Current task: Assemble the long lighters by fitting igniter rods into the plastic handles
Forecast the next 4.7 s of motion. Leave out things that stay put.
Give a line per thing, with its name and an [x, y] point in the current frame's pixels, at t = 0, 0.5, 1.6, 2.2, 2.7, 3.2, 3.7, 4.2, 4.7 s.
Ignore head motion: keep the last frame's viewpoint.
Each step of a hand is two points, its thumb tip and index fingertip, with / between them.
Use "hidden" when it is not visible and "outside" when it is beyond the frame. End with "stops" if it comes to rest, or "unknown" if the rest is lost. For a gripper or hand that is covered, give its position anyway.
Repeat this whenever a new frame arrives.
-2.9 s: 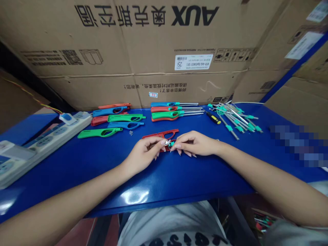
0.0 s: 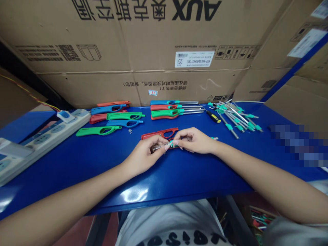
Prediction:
left hand: [170, 147]/[169, 147] [170, 146]/[169, 146] [169, 149]/[170, 148] [162, 146]/[161, 144] [162, 147]/[163, 145] [161, 147]/[162, 147] [161, 148]/[162, 148] [164, 153]/[173, 146] [166, 156]/[175, 147]
right hand: [171, 146]/[175, 146] [170, 144]/[173, 146] [170, 143]/[176, 143] [176, 130]/[174, 134] [174, 133]/[173, 136] [175, 147]/[167, 145] [176, 144]/[168, 141] [181, 144]/[180, 144] [180, 143]/[179, 144]

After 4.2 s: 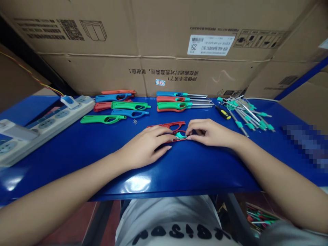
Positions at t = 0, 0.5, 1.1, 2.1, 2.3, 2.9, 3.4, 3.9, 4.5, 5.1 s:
red plastic handle cover half: [167, 126] [167, 126] [167, 126] [167, 126] [167, 126] [167, 126] [167, 126] [172, 127] [174, 135] [173, 137]
metal igniter rod with teal fittings: [180, 136] [181, 136] [180, 136] [180, 138] [180, 138] [180, 138] [183, 139] [184, 139] [201, 140] hidden
left hand: [171, 146]/[180, 140] [172, 149]/[182, 141] [172, 149]/[181, 141] [167, 143]/[179, 142] [167, 143]/[179, 142] [167, 143]/[181, 142] [169, 143]/[177, 141] [171, 143]/[178, 135] [168, 137]/[171, 131] [170, 144]/[172, 134]
right hand: [188, 138]/[187, 138] [187, 137]/[185, 138] [189, 140]/[187, 142] [183, 134]/[183, 137] [189, 140]/[189, 139] [188, 140]/[190, 139] [185, 134]/[189, 133] [191, 130]/[187, 130] [187, 132]/[189, 130] [185, 137]/[180, 132]

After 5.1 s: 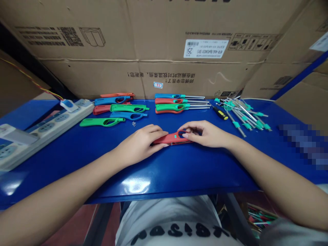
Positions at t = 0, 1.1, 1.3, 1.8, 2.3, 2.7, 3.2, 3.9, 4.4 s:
red plastic handle cover half: [172, 138] [172, 140] [172, 138] [173, 132] [173, 134] [171, 137] [172, 136] [173, 131] [173, 133]
red plastic handle base half: [172, 143] [172, 143] [172, 141] [173, 134] [173, 137] [171, 140] [172, 139] [173, 133] [173, 135]
left hand: [168, 145]/[170, 135] [165, 146]/[168, 139] [164, 144]/[169, 136] [165, 138]/[166, 135] [167, 141]/[165, 138] [167, 143]/[172, 130] [170, 142]/[170, 135] [166, 139]/[169, 130] [165, 141]/[170, 132]
right hand: [183, 138]/[178, 133] [181, 145]/[175, 134] [183, 143]/[177, 134] [183, 136]/[182, 133] [181, 137]/[179, 132] [183, 136]/[183, 136] [182, 141]/[176, 136] [187, 133]/[187, 131] [190, 130]/[189, 130]

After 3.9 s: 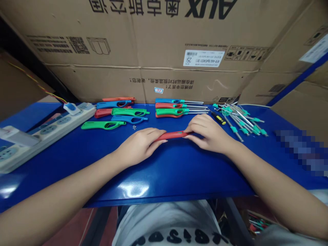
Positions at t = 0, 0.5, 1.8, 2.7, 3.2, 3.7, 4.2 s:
red plastic handle cover half: [173, 135] [172, 137] [168, 139] [168, 143] [171, 138] [175, 141] [175, 141]
red plastic handle base half: [173, 137] [172, 139] [168, 142] [168, 146] [171, 141] [175, 144] [175, 144]
metal igniter rod with teal fittings: hidden hidden [187, 137] [186, 141] [192, 134] [209, 139] [210, 139]
black and yellow screwdriver: [218, 118] [218, 118] [218, 118] [218, 118] [218, 118] [215, 116] [228, 102]
left hand: [166, 142]/[168, 134] [165, 145]/[170, 136] [167, 145]/[170, 140] [167, 149]/[169, 148] [170, 148]/[173, 131] [165, 146]/[167, 138] [164, 145]/[169, 138]
right hand: [186, 137]/[186, 135] [189, 134]/[188, 135] [187, 138]/[185, 136] [186, 141]/[186, 144] [190, 136]/[191, 137] [203, 121]/[205, 119] [223, 102]/[223, 99]

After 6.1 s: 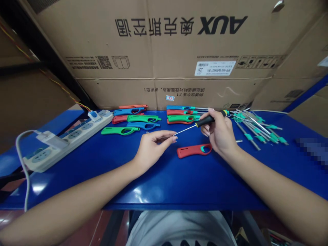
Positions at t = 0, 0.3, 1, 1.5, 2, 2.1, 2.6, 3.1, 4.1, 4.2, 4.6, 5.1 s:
black and yellow screwdriver: [204, 121] [206, 121] [206, 122] [205, 123] [205, 124] [205, 125] [204, 126] [205, 130] [199, 126] [199, 127] [197, 128] [195, 129]
left hand: [177, 138]/[176, 135] [177, 140]/[177, 133] [177, 140]/[177, 137] [177, 140]/[178, 136] [177, 141]/[179, 140] [178, 142]/[179, 140] [178, 143]/[178, 145] [190, 161]/[190, 160] [184, 160]/[186, 147] [184, 160]/[186, 148] [185, 160]/[186, 149] [186, 159]/[184, 153]
right hand: [208, 106]/[203, 119] [210, 105]/[205, 119] [210, 108]/[203, 120] [205, 109]/[203, 122] [203, 111]/[202, 123] [203, 111]/[202, 125] [205, 111]/[200, 124] [203, 126]/[197, 104] [191, 130]/[194, 108] [191, 131]/[192, 109] [189, 133]/[190, 110] [184, 136]/[186, 113]

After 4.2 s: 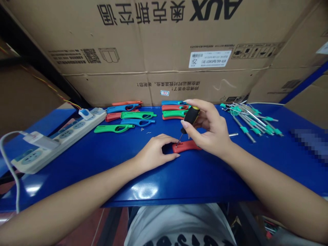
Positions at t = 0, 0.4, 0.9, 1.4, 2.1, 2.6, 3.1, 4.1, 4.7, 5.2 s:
black and yellow screwdriver: [188, 121] [186, 122] [184, 124] [184, 125] [184, 124] [182, 126] [188, 126] [183, 127] [182, 124] [183, 127]
right hand: [183, 126]/[184, 103] [181, 128]/[182, 104] [177, 131]/[178, 108] [185, 121]/[174, 107] [185, 119]/[176, 101] [180, 126]/[171, 107] [179, 125]/[179, 111] [181, 125]/[173, 114] [185, 118]/[171, 107] [181, 126]/[173, 116]

